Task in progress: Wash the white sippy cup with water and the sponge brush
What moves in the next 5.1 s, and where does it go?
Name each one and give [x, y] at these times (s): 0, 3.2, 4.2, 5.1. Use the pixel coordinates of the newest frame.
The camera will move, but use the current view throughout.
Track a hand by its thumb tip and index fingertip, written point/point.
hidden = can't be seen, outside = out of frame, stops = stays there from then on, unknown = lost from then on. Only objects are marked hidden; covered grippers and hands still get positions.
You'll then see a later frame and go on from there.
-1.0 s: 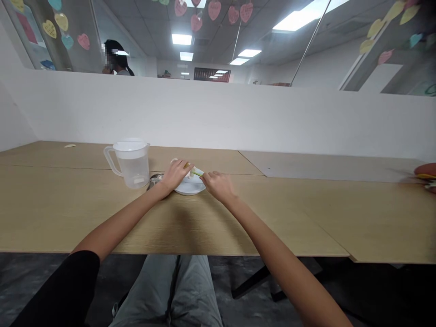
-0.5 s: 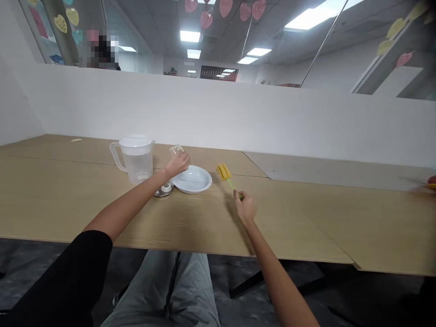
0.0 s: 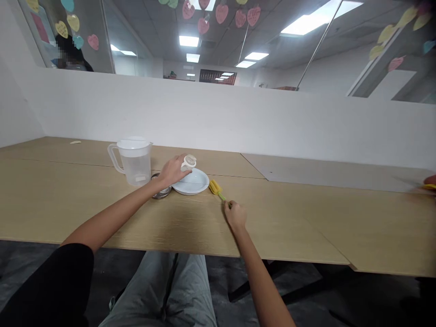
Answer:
clear sippy cup with white handles: [188, 164] [186, 204] stops
yellow sponge brush with green handle: [221, 195] [212, 202] stops
left hand: [190, 170]/[189, 156] [188, 209]/[183, 192] [161, 181]/[161, 183] [162, 183]/[161, 186]

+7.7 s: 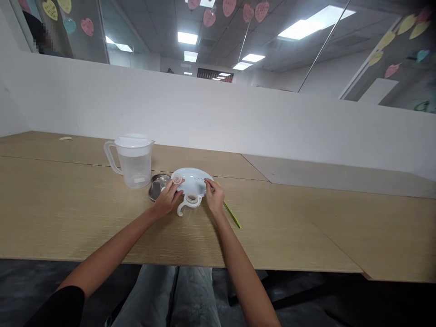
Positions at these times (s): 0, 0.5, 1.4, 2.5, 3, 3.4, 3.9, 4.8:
thin wire straw brush: [197, 179] [197, 181] [188, 193] [191, 188] [191, 186] hidden hidden [200, 184]
clear straw with round disc and white weight: [176, 181] [181, 185] [184, 187] [185, 187] [186, 186] [186, 186] [188, 188] [194, 187]
left hand: [182, 191]/[185, 180] [184, 195]/[188, 186] [184, 199]/[188, 188] [184, 199]/[189, 187] [185, 200]/[190, 185] [185, 201]/[190, 185] [187, 202]/[193, 188] [186, 205]/[193, 193]
right hand: [208, 182]/[203, 180] [211, 184]/[206, 181] [193, 208]/[186, 204] [201, 197]/[198, 192] [200, 192]/[194, 187] [198, 188]/[192, 185] [191, 187]/[188, 188] [208, 182]/[204, 182]

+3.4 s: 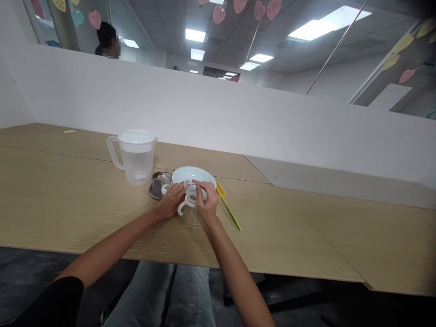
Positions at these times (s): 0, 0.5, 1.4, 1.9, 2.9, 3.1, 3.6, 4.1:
thin wire straw brush: hidden hidden [202, 183] [207, 182] [209, 185] stops
clear straw with round disc and white weight: [187, 184] [189, 186] [195, 186] [196, 188] stops
left hand: [186, 199]/[192, 184] [187, 201]/[194, 187] [186, 203]/[194, 192] stops
right hand: [199, 187]/[193, 184] [192, 185]/[189, 186] [209, 181]/[206, 181] [217, 180]/[214, 180] [228, 179]/[226, 180] [230, 179]/[228, 180] [234, 179]/[232, 180] [239, 179]/[235, 181]

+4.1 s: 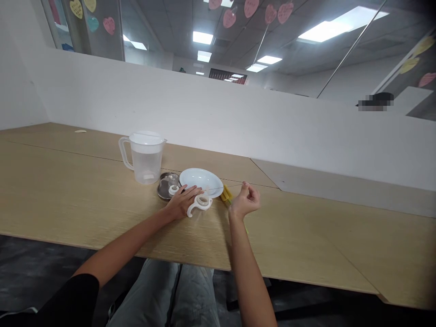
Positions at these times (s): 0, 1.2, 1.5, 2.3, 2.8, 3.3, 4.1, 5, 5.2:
thin wire straw brush: [218, 188] [214, 186] [212, 188] [199, 183] stops
clear straw with round disc and white weight: [205, 192] [200, 190] [201, 190] [199, 189] [211, 189] [215, 191] [212, 193] [215, 190] [215, 191]
left hand: [195, 206]/[203, 194] [195, 206]/[201, 190] [195, 205]/[201, 190] [195, 206]/[202, 192] [190, 199]/[199, 191] [197, 216]/[202, 199] [196, 212]/[204, 200] stops
right hand: [248, 182]/[244, 184] [233, 184]/[234, 186] [228, 186]/[232, 185] [211, 185]/[199, 190] [213, 183]/[210, 183] [213, 187]/[211, 185] [209, 191]/[203, 195] [208, 189]/[202, 187] [211, 189]/[205, 185]

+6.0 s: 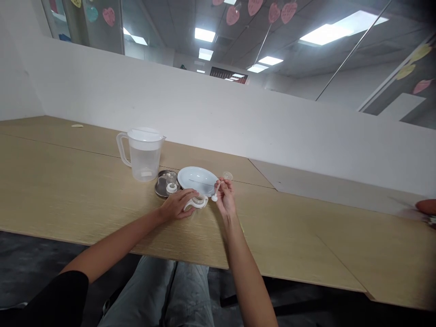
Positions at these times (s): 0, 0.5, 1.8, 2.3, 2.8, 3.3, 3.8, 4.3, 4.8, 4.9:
clear straw with round disc and white weight: [221, 184] [216, 184] [207, 190] [199, 193] [197, 197] stops
white screw lid with clear spout: [172, 187] [172, 187] [172, 187] [172, 187] [171, 186] [173, 176] [197, 188] [199, 196] stops
left hand: [193, 208]/[199, 194] [193, 208]/[199, 194] [194, 208]/[198, 193] [191, 203]/[193, 188] [174, 185]/[177, 182] [173, 177]/[172, 175] [188, 194]/[188, 191] [186, 194]/[187, 193] [190, 184]/[188, 190] [190, 185]/[188, 189]
right hand: [220, 181]/[224, 181] [217, 181]/[220, 182] [204, 194]/[204, 191] [207, 190]/[205, 197] [212, 184]/[208, 192] [218, 182]/[213, 189] [193, 202]/[201, 188] [189, 206]/[192, 198] stops

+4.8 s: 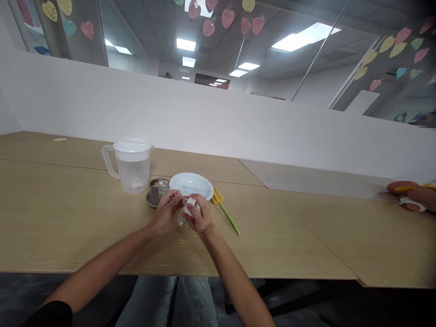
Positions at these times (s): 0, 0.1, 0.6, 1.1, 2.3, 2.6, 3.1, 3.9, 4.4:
white screw lid with clear spout: [189, 205] [190, 206] [193, 203] [212, 191] [192, 205] [190, 203] [189, 203] [187, 199] [190, 202]
left hand: [181, 194]/[180, 199] [181, 195]/[180, 199] [180, 202]/[180, 195] [186, 212]/[183, 194] [190, 216]/[186, 199] [190, 215]/[187, 197] [189, 215]/[187, 197] [187, 216]/[189, 199] [190, 214]/[189, 197]
right hand: [183, 215]/[182, 207] [183, 213]/[183, 207] [186, 207]/[194, 204] [208, 192]/[214, 187] [191, 205]/[197, 204] [193, 209]/[194, 206] [195, 206]/[191, 205] [181, 216]/[177, 213] [194, 209]/[196, 201]

